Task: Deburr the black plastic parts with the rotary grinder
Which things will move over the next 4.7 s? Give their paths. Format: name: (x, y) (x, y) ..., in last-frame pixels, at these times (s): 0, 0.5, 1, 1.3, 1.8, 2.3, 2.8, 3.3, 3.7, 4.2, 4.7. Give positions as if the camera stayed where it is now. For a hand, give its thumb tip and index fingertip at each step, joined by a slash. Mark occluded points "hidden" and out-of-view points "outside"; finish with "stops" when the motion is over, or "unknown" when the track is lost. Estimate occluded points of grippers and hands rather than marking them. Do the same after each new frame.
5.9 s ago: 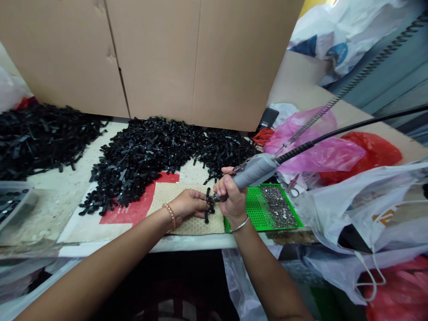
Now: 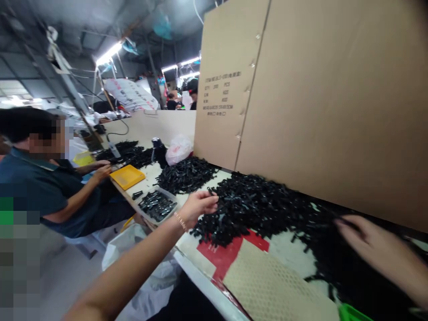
long black plastic arm: hidden (276, 252) (242, 268) (236, 262) (237, 260) (221, 251) (222, 252) (228, 270) (226, 295) (229, 303) (231, 305)
black plastic cross piece: (213, 193) (263, 259) (232, 254) (230, 250) (230, 249) (217, 237) (220, 235) (225, 248) (228, 267) (234, 280) (236, 281)
black plastic cross piece: hidden hidden hidden hidden hidden (248, 230) (240, 224) (238, 247) (235, 270) (240, 264) (242, 262)
left hand: (218, 198)/(218, 199) (266, 261)/(260, 253) (236, 264)/(240, 265) (232, 255)/(233, 263) (231, 253)/(233, 258) (219, 238)/(224, 246) (220, 236)/(227, 238) (225, 251)/(231, 258) (233, 277)/(234, 292) (236, 284)/(239, 300) (238, 283)/(240, 299)

